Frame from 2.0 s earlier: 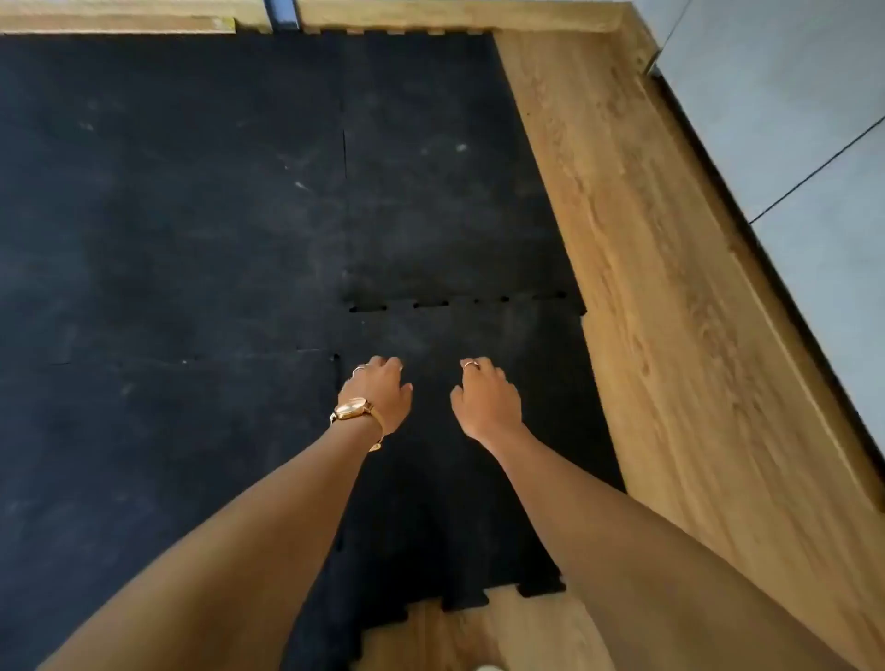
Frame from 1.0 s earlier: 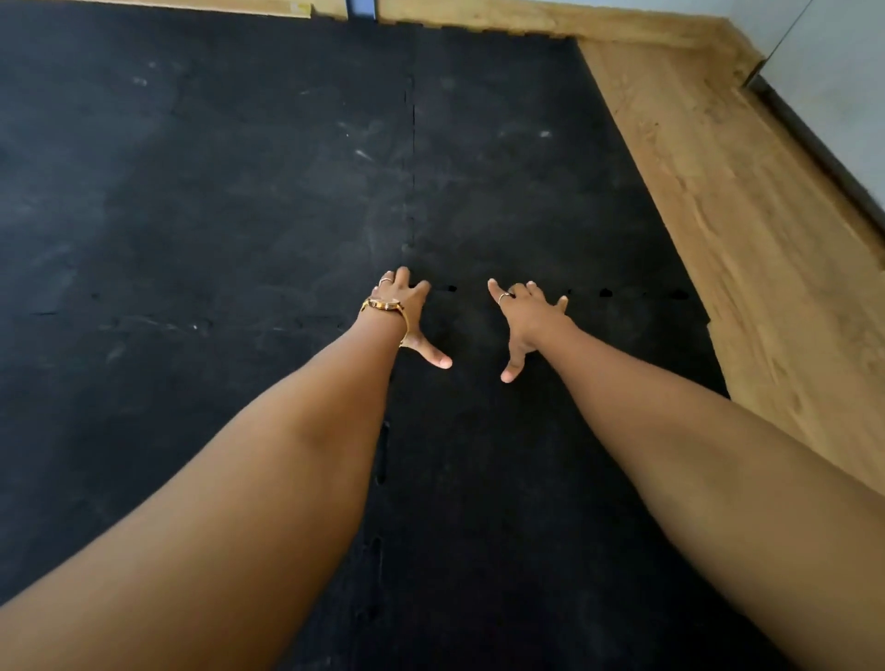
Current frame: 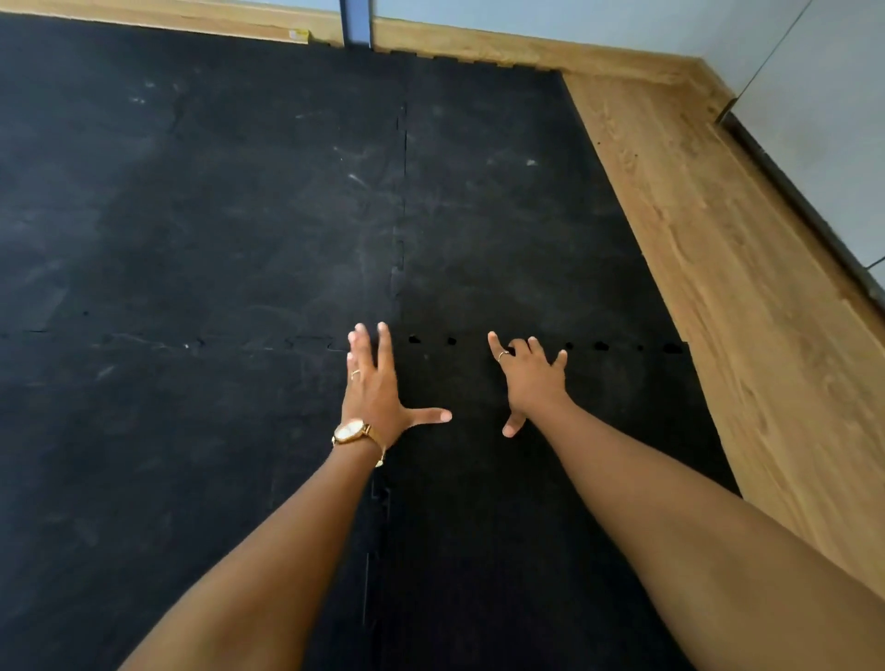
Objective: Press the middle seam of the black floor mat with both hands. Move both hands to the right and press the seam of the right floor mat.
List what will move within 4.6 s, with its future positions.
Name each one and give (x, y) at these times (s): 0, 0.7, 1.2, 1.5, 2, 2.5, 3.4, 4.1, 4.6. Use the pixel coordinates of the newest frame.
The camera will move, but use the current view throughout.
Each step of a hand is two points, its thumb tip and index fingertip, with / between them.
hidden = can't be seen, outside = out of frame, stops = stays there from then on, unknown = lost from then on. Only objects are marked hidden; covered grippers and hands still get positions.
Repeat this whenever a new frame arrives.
black interlocking floor mat tile: (553, 512) (558, 507) (556, 501) (561, 500) (559, 512) (551, 494) stops
left hand: (452, 413)/(379, 327) (449, 409)/(377, 368) (443, 455)/(380, 366) (440, 465)/(381, 368) (437, 447)/(397, 331) (442, 444)/(429, 338) (431, 434)/(420, 348) (568, 453)/(597, 352) (565, 449)/(596, 354)
right hand: (506, 430)/(495, 331) (510, 430)/(499, 336) (507, 429)/(498, 336) (512, 428)/(501, 337) (512, 429)/(502, 335) (573, 396)/(629, 326) (621, 360)/(642, 353) (598, 396)/(648, 343) (598, 396)/(638, 344)

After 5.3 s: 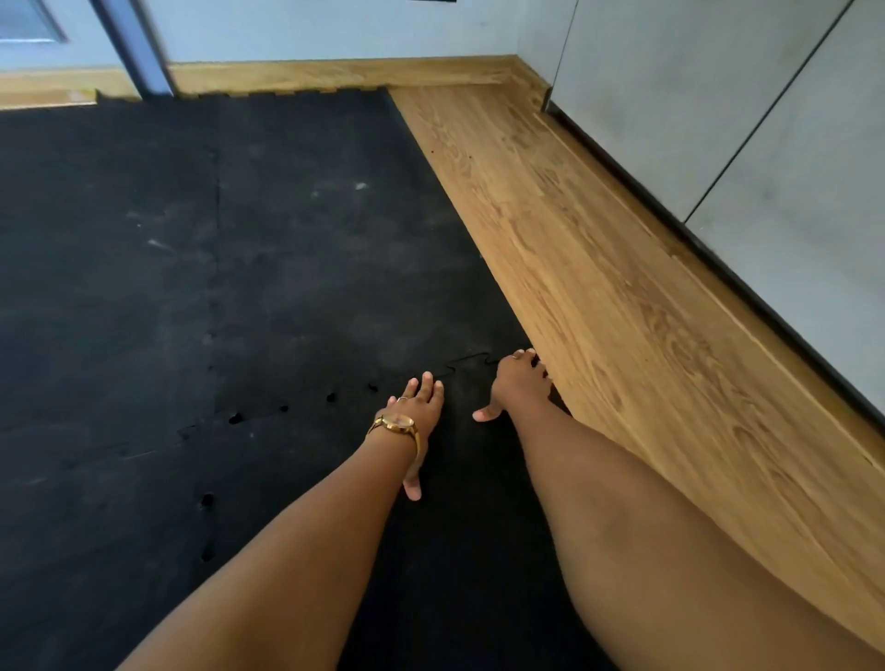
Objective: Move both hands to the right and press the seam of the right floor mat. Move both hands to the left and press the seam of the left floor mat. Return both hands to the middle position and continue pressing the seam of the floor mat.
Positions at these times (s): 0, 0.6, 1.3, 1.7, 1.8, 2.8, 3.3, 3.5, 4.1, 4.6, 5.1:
black interlocking floor mat tile: (422, 533) (420, 531) (410, 531) (410, 538) (409, 536) (408, 559) (406, 580) (402, 589) (408, 586) (402, 608) (423, 618)
left hand: (412, 491)/(438, 378) (368, 491)/(375, 389) (309, 506)/(292, 403) (263, 530)/(264, 407) (246, 534)/(234, 412) (222, 619)/(215, 491) (218, 615)/(211, 504) (209, 629)/(220, 529) (267, 563)/(264, 534) (226, 615)/(250, 499) outside/(230, 654)
right hand: (479, 413)/(510, 352) (422, 464)/(394, 379) (336, 498)/(306, 401) (339, 503)/(304, 401) (305, 527)/(288, 415) (238, 639)/(264, 488) outside/(279, 522) outside/(271, 573) outside/(272, 572) outside/(300, 596) outside

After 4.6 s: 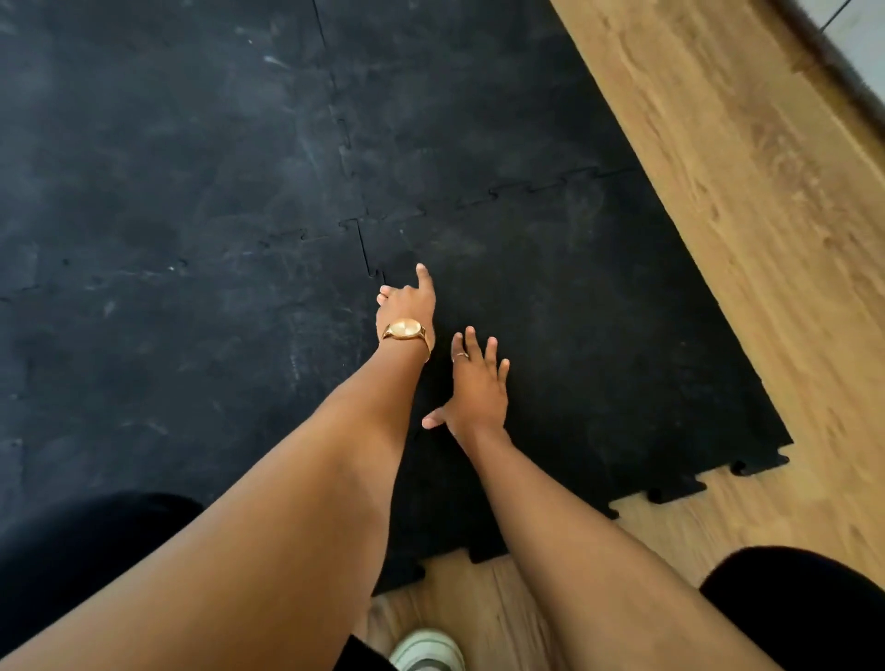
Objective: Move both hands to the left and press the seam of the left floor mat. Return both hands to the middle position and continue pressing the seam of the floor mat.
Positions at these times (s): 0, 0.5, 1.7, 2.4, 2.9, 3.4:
black interlocking floor mat tile: (539, 339) (560, 340) (547, 341) (545, 334) (535, 320) (535, 328)
left hand: (409, 341)/(416, 266) (431, 424)/(418, 361) (444, 508)/(442, 415) (421, 370)/(402, 264) (447, 330)/(470, 225) (446, 331)/(468, 226)
right hand: (424, 418)/(461, 331) (442, 495)/(454, 439) (499, 511)/(536, 425) (487, 421)/(495, 303) (517, 355)/(530, 248) (523, 355)/(529, 254)

